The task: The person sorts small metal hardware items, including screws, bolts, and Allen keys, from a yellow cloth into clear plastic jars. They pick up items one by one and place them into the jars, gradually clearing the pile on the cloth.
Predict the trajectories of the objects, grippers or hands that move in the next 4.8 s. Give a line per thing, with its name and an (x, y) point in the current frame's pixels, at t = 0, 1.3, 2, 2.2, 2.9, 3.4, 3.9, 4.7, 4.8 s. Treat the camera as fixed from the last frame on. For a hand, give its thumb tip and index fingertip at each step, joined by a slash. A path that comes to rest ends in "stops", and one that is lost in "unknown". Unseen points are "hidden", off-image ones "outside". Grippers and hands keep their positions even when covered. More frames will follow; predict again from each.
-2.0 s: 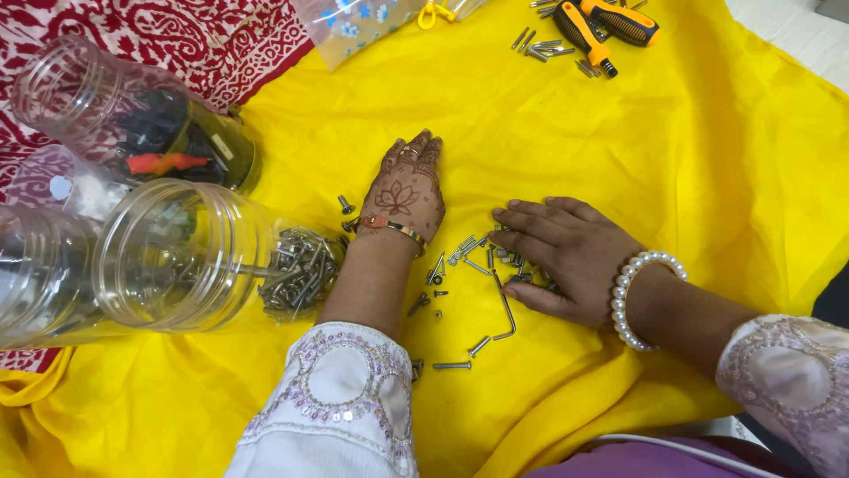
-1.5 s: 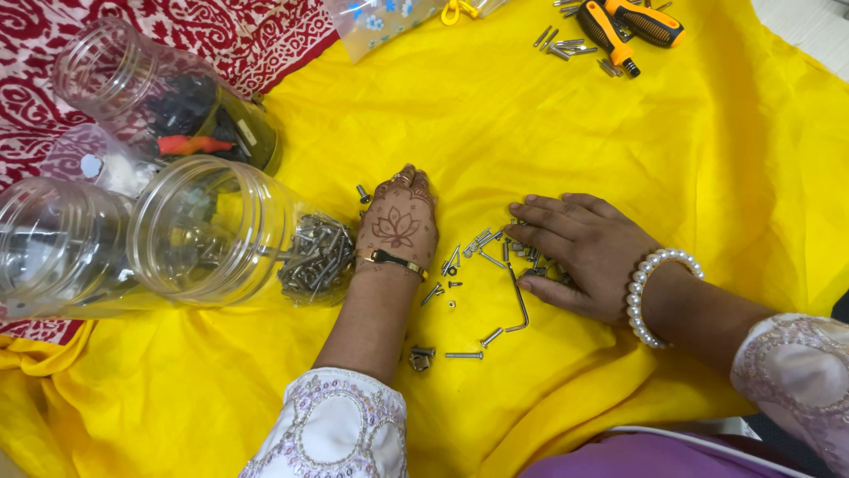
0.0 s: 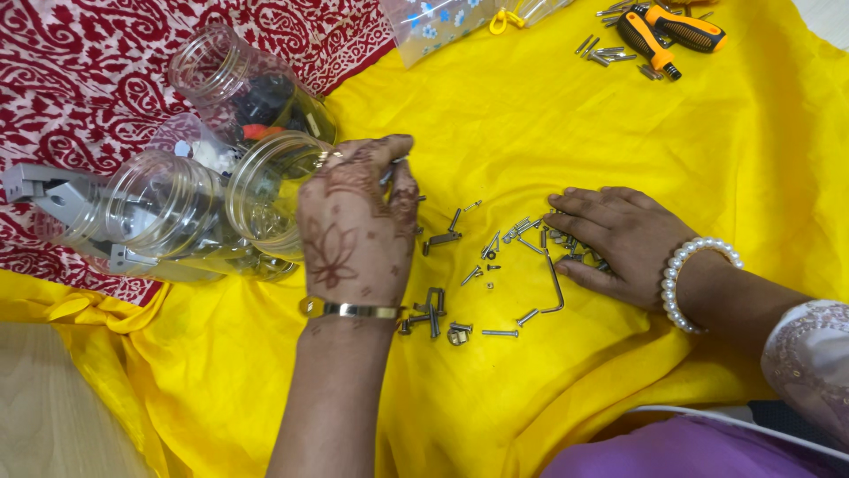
left hand: (400, 171)/(406, 141) (440, 205)/(423, 160) (431, 206)/(423, 187) (436, 207)/(432, 192) (293, 165)/(284, 129) (401, 173)/(405, 148) (449, 197)/(446, 180) (407, 166)/(418, 135) (370, 147)/(381, 118)

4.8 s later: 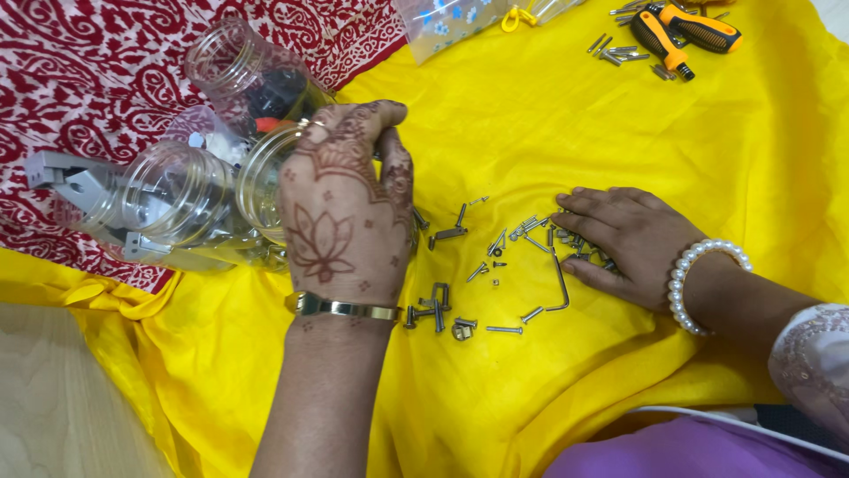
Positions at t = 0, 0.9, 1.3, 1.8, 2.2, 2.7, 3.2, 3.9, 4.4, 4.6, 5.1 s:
left hand: (387, 142)/(399, 113) (436, 257)/(450, 215) (423, 241)/(416, 205) (423, 236)/(417, 213) (425, 229)/(425, 201) (318, 157)/(315, 119) (294, 167)/(299, 144) (439, 239)/(450, 211) (446, 237)/(446, 221) (447, 239)/(447, 231) (407, 196)/(405, 189)

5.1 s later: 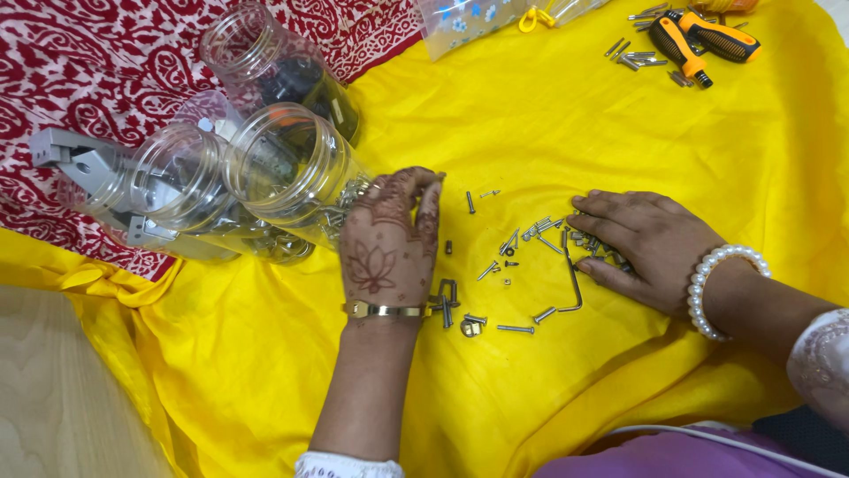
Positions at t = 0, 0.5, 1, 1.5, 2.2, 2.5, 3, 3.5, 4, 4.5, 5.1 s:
left hand: (430, 190)/(427, 183) (296, 154)/(287, 144) (400, 174)/(393, 151) (478, 225)/(501, 174) (470, 221)/(483, 195) (485, 218)/(494, 198) (483, 219)/(479, 211) (451, 234)/(463, 223) (455, 243)/(461, 231) (453, 232)/(455, 227) (462, 244)/(484, 215)

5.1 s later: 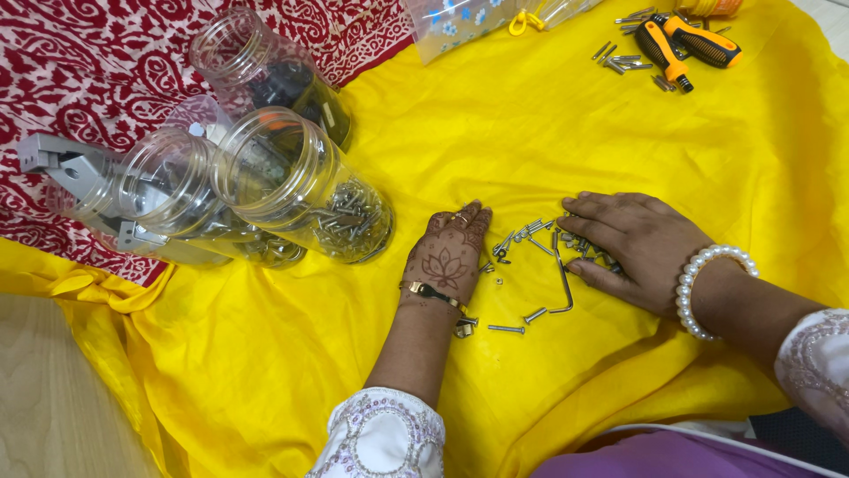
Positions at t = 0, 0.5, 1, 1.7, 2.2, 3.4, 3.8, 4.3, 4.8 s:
left hand: (458, 243)/(479, 214) (446, 248)/(462, 230) (439, 240)/(453, 235) (437, 266)/(440, 254) (415, 206)/(411, 184) (466, 239)/(459, 216) (452, 261)/(455, 247) (438, 274)/(447, 246) (442, 279)/(437, 258)

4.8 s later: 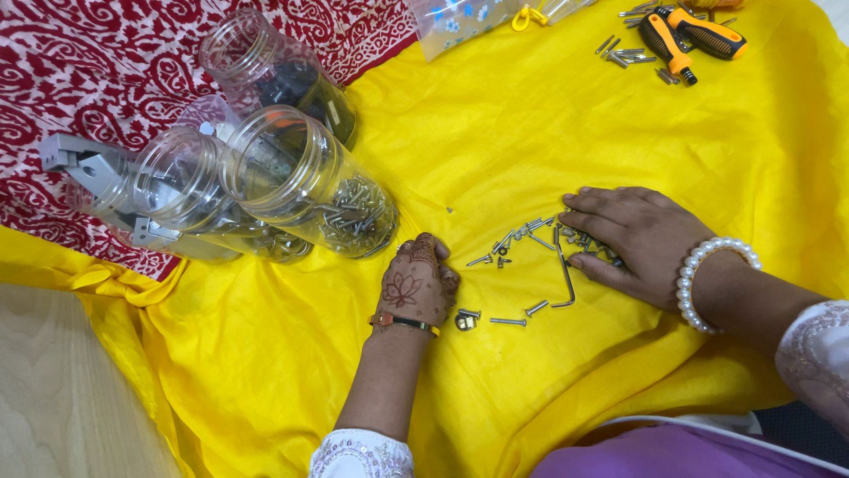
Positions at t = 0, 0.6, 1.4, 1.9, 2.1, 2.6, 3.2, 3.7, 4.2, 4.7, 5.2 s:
left hand: (445, 276)/(440, 254) (422, 260)/(420, 248) (287, 133)/(281, 124) (445, 196)/(445, 172) (441, 212)/(440, 190) (443, 231)/(444, 213) (332, 114)/(338, 95) (318, 168)/(317, 151) (423, 289)/(413, 268) (421, 313)/(413, 293) (421, 308)/(412, 295)

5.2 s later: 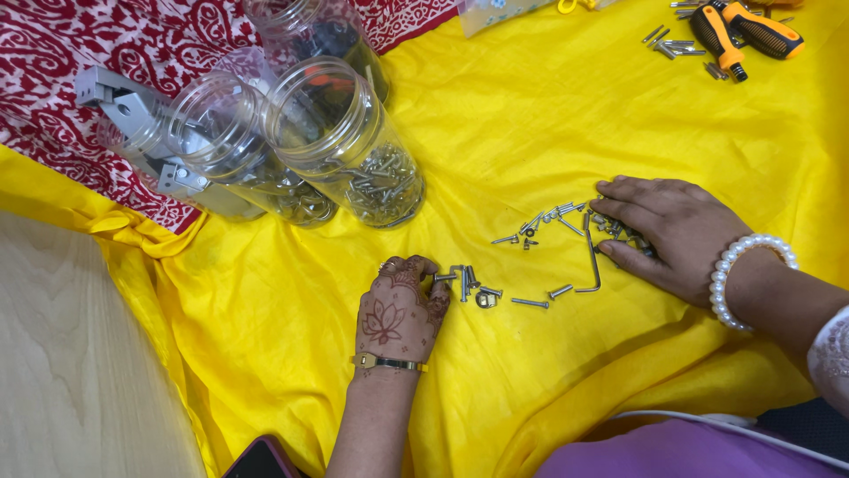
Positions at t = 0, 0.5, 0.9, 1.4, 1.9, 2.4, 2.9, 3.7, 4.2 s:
steel bolt: (444, 276) (316, 100) hidden hidden hidden hidden hidden hidden hidden
dark wide-head bolt: (437, 282) (437, 282) (437, 282) (437, 282) (437, 284) (421, 276) (304, 114) hidden hidden
left hand: (440, 286)/(432, 273) (319, 128)/(297, 111) (325, 147)/(312, 131) (458, 300)/(432, 275) (444, 299)/(436, 278) (429, 282)/(424, 264) (314, 129)/(298, 103) (444, 297)/(428, 286) (439, 287)/(424, 290)

